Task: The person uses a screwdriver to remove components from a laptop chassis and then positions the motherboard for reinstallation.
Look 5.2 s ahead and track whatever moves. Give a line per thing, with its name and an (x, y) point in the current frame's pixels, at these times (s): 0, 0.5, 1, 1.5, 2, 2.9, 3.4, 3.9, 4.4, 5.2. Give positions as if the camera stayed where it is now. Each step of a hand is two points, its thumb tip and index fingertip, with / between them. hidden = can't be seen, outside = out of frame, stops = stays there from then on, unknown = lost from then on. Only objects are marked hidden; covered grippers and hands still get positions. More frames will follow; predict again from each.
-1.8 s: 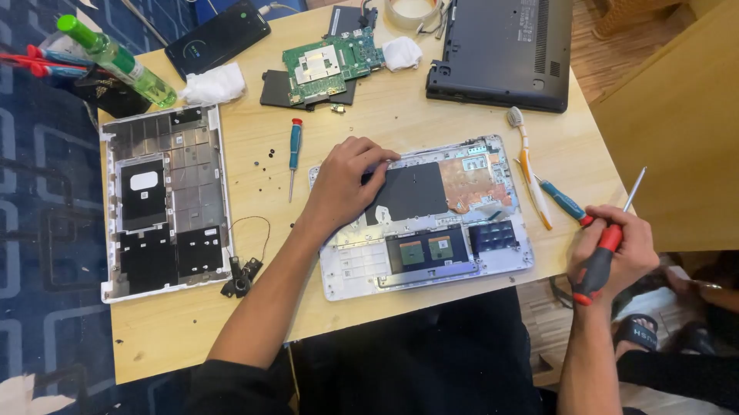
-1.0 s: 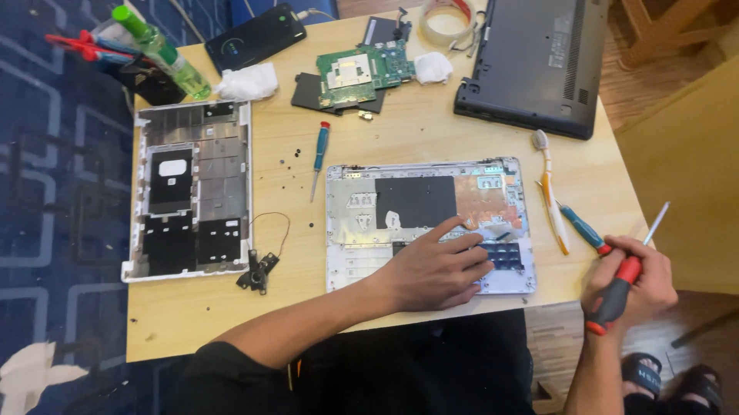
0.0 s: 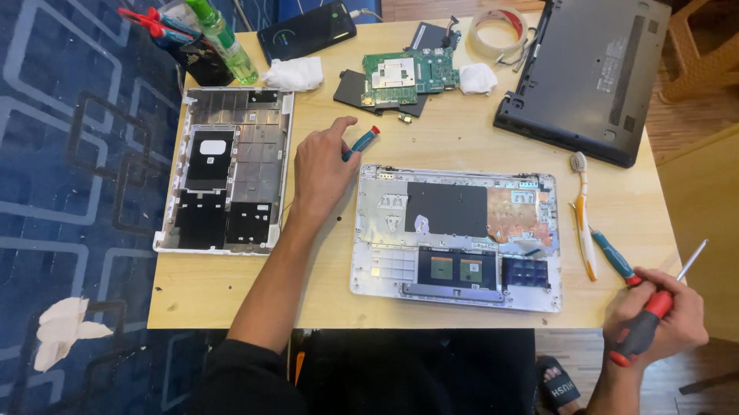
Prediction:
large red and black screwdriver: (652, 314) (652, 314) (654, 313) (654, 315) (655, 315) (651, 311) (650, 312) (663, 318) (671, 340) (562, 234)
small teal screwdriver with red cap: (357, 146) (332, 121) (332, 118) (330, 118) (299, 111) (357, 158) (357, 157) (354, 164) stops
left hand: (356, 155)/(355, 121) (338, 127)/(330, 100) (337, 126)/(326, 94) (337, 122)/(322, 95) (303, 115)/(289, 89) (360, 158)/(365, 137) (360, 154)/(366, 137) (352, 239)/(362, 233) (457, 295)/(460, 267) (518, 255)/(533, 250)
right hand: (649, 287)/(642, 271) (650, 287)/(644, 272) (651, 287)/(643, 271) (650, 287)/(645, 272) (652, 280)/(642, 269) (647, 286)/(642, 272) (650, 288)/(643, 272) (656, 286)/(664, 279) (629, 284)/(649, 282) (535, 246)/(553, 233)

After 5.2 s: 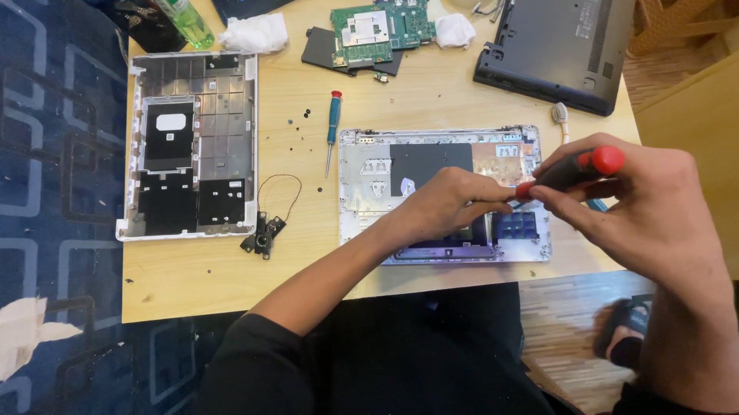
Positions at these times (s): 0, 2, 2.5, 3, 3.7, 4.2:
large red and black screwdriver: (562, 174) hidden (628, 207) (604, 221) stops
small black wired laptop speaker: (262, 234) (262, 234) (261, 245) (284, 250) (367, 238) (404, 250)
small black wired laptop speaker: (269, 231) (269, 231) (269, 239) (290, 242) (373, 239) (446, 240)
left hand: (507, 210)/(522, 203) (341, 213)/(344, 192) (275, 247)/(256, 235) (297, 250)/(278, 239) (382, 245)/(357, 229) (418, 267)/(402, 240)

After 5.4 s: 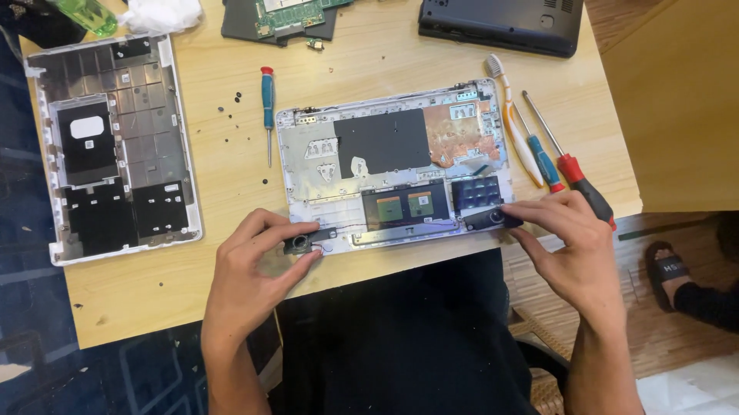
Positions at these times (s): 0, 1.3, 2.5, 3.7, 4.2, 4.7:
small black wired laptop speaker: (309, 240) (316, 216) (452, 200) (370, 227) (315, 248) (312, 248)
small black wired laptop speaker: (487, 219) (507, 218) (463, 213) (559, 204) (500, 220) (501, 220)
left hand: (319, 253)/(318, 224) (327, 227)/(316, 207) (449, 233)/(452, 176) (377, 245)/(373, 210) (323, 262)/(321, 236) (318, 262)/(318, 237)
right hand: (511, 229)/(504, 206) (513, 240)/(518, 230) (453, 236)/(456, 233) (569, 197)/(590, 186) (510, 214)/(521, 203) (516, 213)/(528, 204)

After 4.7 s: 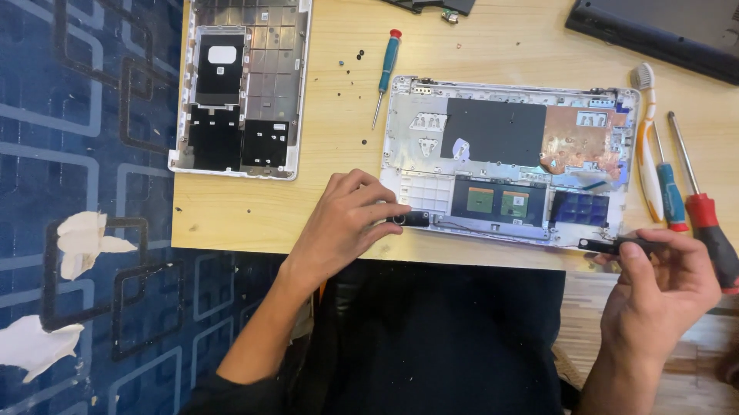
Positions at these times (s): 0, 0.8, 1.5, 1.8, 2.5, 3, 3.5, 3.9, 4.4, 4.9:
small black wired laptop speaker: (612, 246) (611, 244) (595, 249) (580, 244) (583, 246) (578, 243) stops
left hand: (403, 234)/(411, 209) (396, 218)/(398, 200) (416, 221)/(422, 212) (425, 223)/(423, 212) (427, 226)/(425, 216) (429, 225)/(427, 215) (429, 226)/(428, 213) (412, 228)/(424, 200) (449, 243)/(452, 222) (473, 229)/(471, 225)
right hand: (629, 243)/(646, 237) (624, 239)/(641, 232) (614, 244)/(637, 241) (603, 243)/(629, 245) (615, 242)/(628, 240) (608, 239)/(624, 242) (599, 251)/(623, 235) (612, 248)/(630, 235) (695, 257)/(706, 254) (543, 240)/(539, 238)

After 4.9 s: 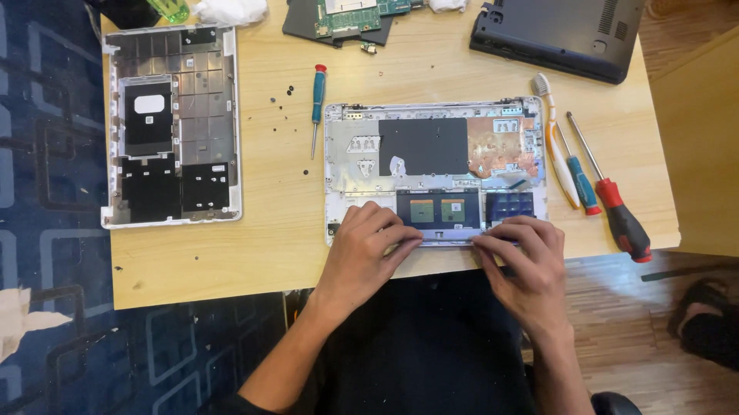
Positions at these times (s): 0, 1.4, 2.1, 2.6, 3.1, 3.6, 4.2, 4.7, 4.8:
left hand: (417, 240)/(415, 237) (393, 243)/(386, 247) (370, 241)/(365, 239) (370, 247)/(371, 230) (360, 229)/(361, 208) (266, 230)/(270, 219) (246, 216)/(244, 200) (304, 182)/(297, 177) (303, 177)/(296, 176)
right hand: (481, 241)/(476, 240) (473, 242)/(478, 244) (554, 230)/(554, 234) (625, 240)/(625, 242) (610, 212)/(615, 205) (607, 236)/(630, 197) (604, 229)/(628, 194) (614, 231)/(628, 205) (615, 228)/(628, 205)

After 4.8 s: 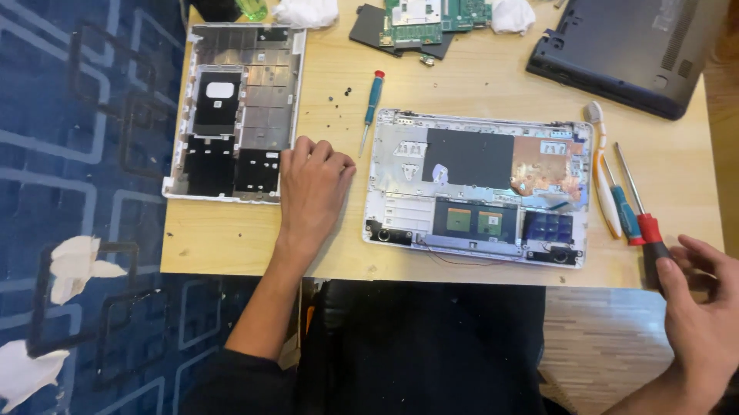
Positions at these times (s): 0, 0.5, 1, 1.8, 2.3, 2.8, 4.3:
large red and black screwdriver: (650, 228) (650, 228) (650, 228) (650, 224) (649, 223) (677, 226) (685, 301)
left hand: (356, 169)/(349, 168) (541, 253)/(533, 249) (534, 251)/(527, 247) (525, 245)/(524, 247) (507, 239)/(514, 252) (509, 249)/(510, 263) (527, 247)/(534, 250)
right hand: (667, 261)/(684, 239) (669, 264)/(691, 241) (666, 267)/(685, 247) (657, 263)/(678, 245) (658, 265)/(679, 246) (695, 265)/(721, 250) (715, 299)/outside

